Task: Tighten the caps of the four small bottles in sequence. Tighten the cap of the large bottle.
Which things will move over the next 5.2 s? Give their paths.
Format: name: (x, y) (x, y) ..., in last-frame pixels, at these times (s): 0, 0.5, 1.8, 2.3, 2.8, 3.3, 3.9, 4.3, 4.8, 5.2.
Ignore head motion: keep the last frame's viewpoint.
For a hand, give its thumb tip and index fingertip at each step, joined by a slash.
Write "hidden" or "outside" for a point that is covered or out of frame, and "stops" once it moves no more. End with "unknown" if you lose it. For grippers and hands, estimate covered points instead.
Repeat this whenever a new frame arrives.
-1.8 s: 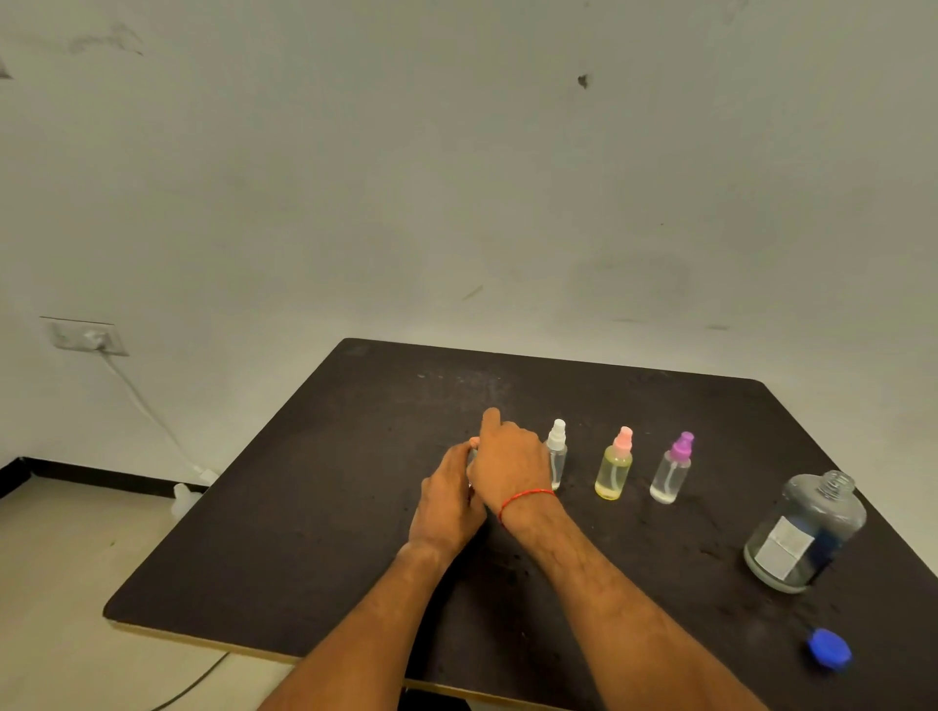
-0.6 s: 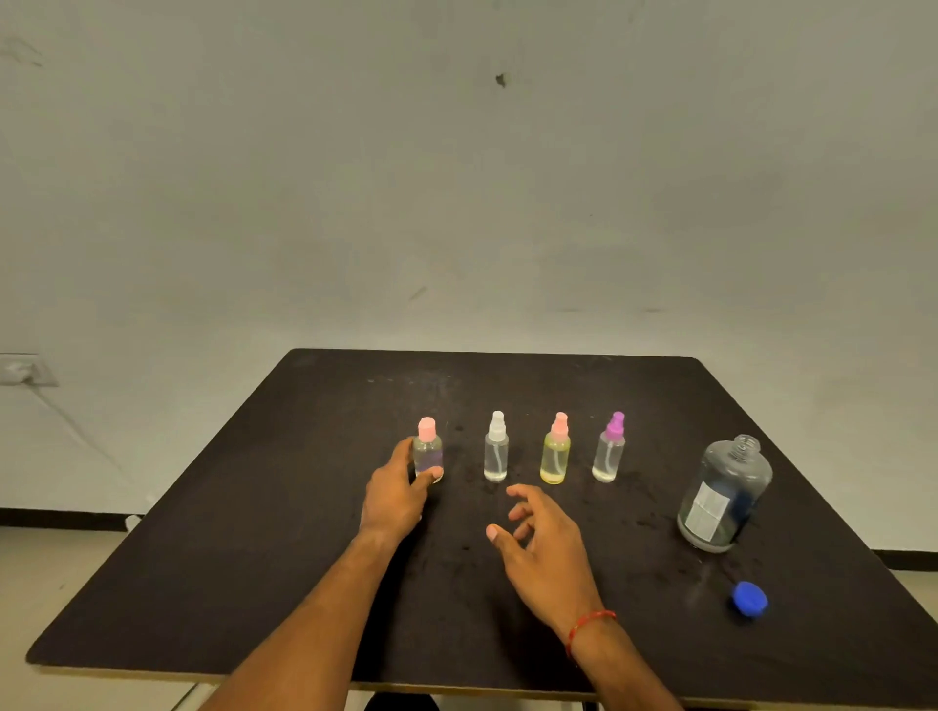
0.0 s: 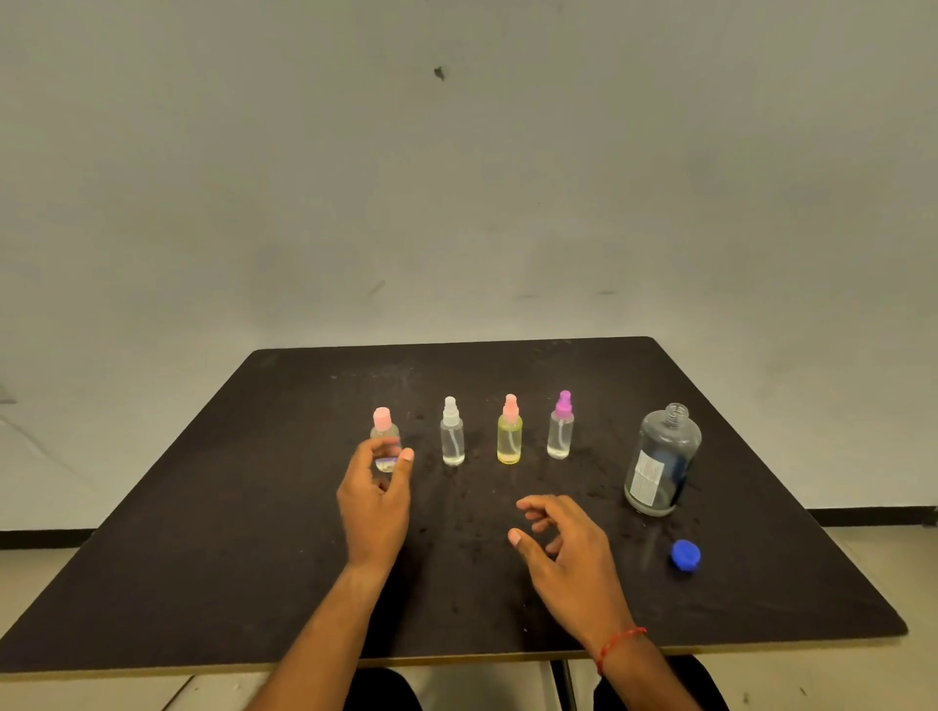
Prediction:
blue bottle cap: (684, 554) (684, 554) (720, 469) (699, 406) (688, 410) stops
left hand: (406, 450)/(401, 440) (561, 475)/(566, 476) (689, 500)/(647, 446) stops
right hand: (512, 535)/(515, 507) (634, 548)/(641, 526) (704, 489)/(716, 451) (690, 416)/(691, 387) (676, 419)/(678, 395) (682, 422)/(679, 395) (682, 423)/(676, 398) (681, 421)/(682, 381) (677, 424)/(684, 381) (670, 420)/(690, 397)

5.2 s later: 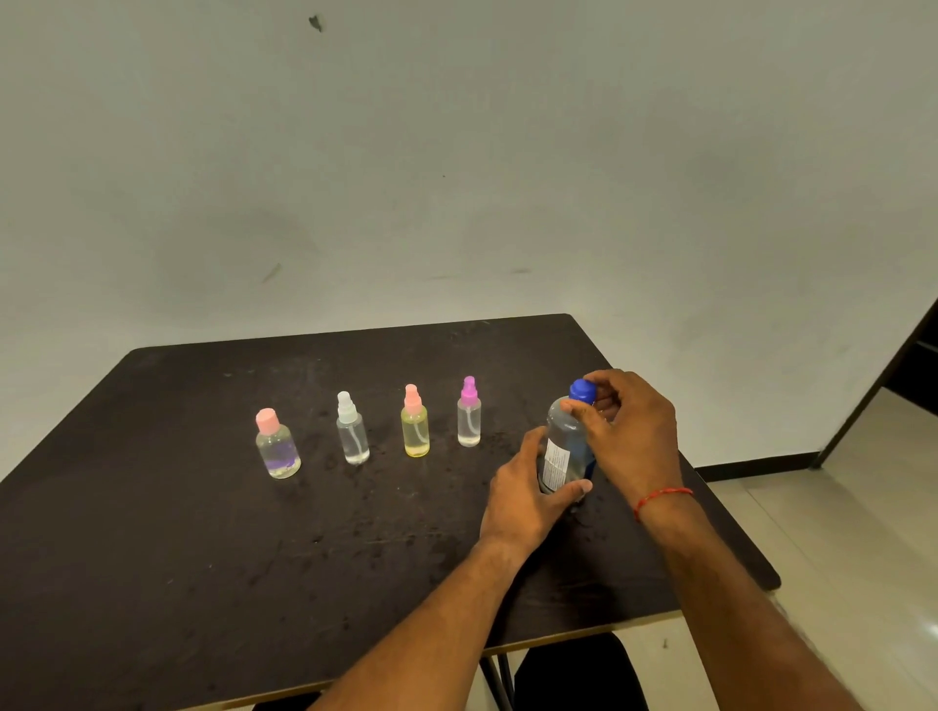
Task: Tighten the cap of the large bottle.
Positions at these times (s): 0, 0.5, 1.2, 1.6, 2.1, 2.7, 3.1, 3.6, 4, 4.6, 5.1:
right hand: (565, 402)/(585, 377) (570, 396)/(584, 378) (570, 400)/(579, 355) (557, 397)/(579, 381) (546, 403)/(580, 397) (553, 398)/(578, 388) (564, 403)/(565, 372) (553, 397)/(566, 359) (551, 395)/(574, 379) (544, 396)/(573, 375) (547, 397)/(579, 384)

